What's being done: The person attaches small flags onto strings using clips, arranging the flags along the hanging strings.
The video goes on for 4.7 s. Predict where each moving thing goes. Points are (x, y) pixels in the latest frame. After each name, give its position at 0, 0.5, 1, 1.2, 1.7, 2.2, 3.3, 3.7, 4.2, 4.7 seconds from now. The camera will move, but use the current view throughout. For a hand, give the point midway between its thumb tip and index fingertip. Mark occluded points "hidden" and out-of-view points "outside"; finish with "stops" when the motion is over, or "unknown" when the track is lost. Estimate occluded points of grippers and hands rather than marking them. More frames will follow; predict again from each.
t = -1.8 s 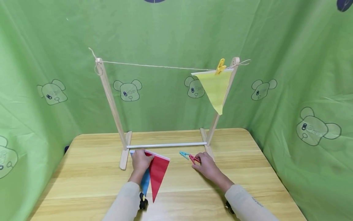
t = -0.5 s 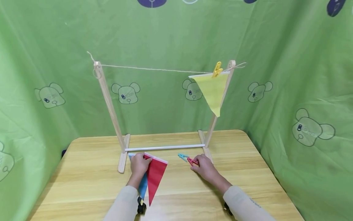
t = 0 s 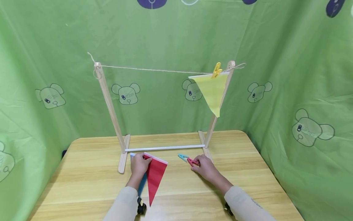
red triangular flag: (155, 174) (155, 174) (156, 174) (155, 173) (156, 171) (156, 168) (156, 158) (157, 154) (158, 149) (158, 146)
red clothespin: (192, 162) (193, 162) (193, 162) (193, 161) (194, 156) (195, 154) (197, 144) (196, 138) (195, 131) (195, 125)
left hand: (159, 159) (159, 159) (160, 157) (160, 156) (160, 155) (159, 153) (160, 145) (160, 141) (162, 137) (161, 135)
right hand: (201, 165) (202, 164) (202, 164) (202, 163) (202, 158) (203, 155) (205, 144) (205, 138) (205, 131) (205, 126)

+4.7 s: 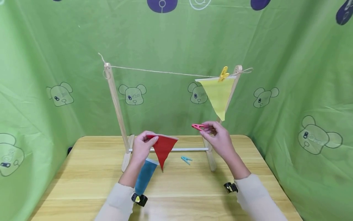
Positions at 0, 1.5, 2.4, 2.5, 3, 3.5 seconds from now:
red triangular flag: (163, 147) (162, 131) (164, 122) (165, 120) (167, 116) (169, 113)
red clothespin: (200, 127) (199, 111) (197, 98) (197, 97) (196, 90) (193, 83)
left hand: (166, 136) (164, 118) (167, 108) (168, 107) (169, 102) (171, 98)
right hand: (210, 129) (211, 111) (208, 99) (209, 98) (209, 91) (206, 83)

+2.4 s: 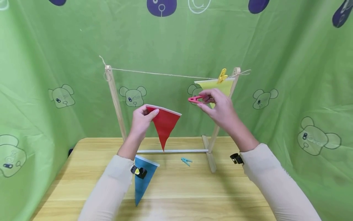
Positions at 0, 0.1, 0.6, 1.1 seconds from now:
red triangular flag: (164, 123) (164, 122) (166, 117) (168, 114)
red clothespin: (196, 99) (196, 98) (195, 91) (192, 84)
left hand: (167, 110) (167, 109) (169, 104) (170, 99)
right hand: (207, 101) (208, 99) (208, 92) (205, 84)

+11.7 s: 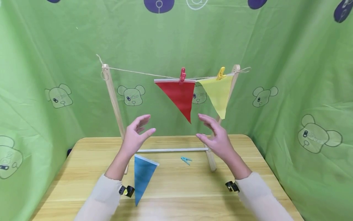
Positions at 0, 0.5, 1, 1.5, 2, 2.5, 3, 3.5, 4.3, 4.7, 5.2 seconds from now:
left hand: (162, 122) (162, 136) (159, 144) (156, 149) (151, 151) (149, 155) stops
right hand: (206, 126) (204, 137) (202, 144) (198, 149) (195, 154) (195, 157) (195, 158) stops

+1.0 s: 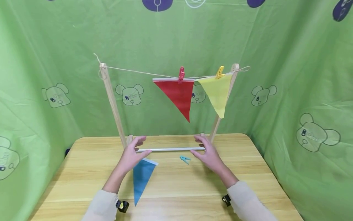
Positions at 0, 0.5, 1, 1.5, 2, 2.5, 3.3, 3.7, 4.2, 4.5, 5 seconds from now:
left hand: (158, 143) (155, 148) (150, 151) (148, 155) stops
right hand: (201, 143) (197, 148) (194, 153) (194, 156) (194, 158) (194, 159) stops

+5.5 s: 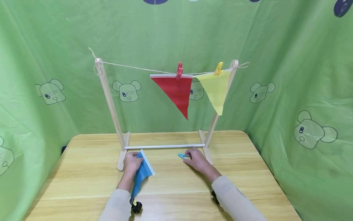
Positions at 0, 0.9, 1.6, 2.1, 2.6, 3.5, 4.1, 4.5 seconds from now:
blue triangular flag: (142, 171) (144, 172) (145, 171) (145, 169) (146, 166) (146, 158) (146, 150) (146, 145)
light blue clothespin: (183, 156) (184, 156) (185, 155) (185, 153) (185, 151) (185, 144) (186, 138) (185, 134)
left hand: (149, 155) (152, 155) (153, 153) (154, 151) (154, 148) (151, 142) (151, 136) (150, 131)
right hand: (193, 158) (193, 157) (195, 156) (194, 154) (195, 152) (195, 144) (197, 138) (196, 134)

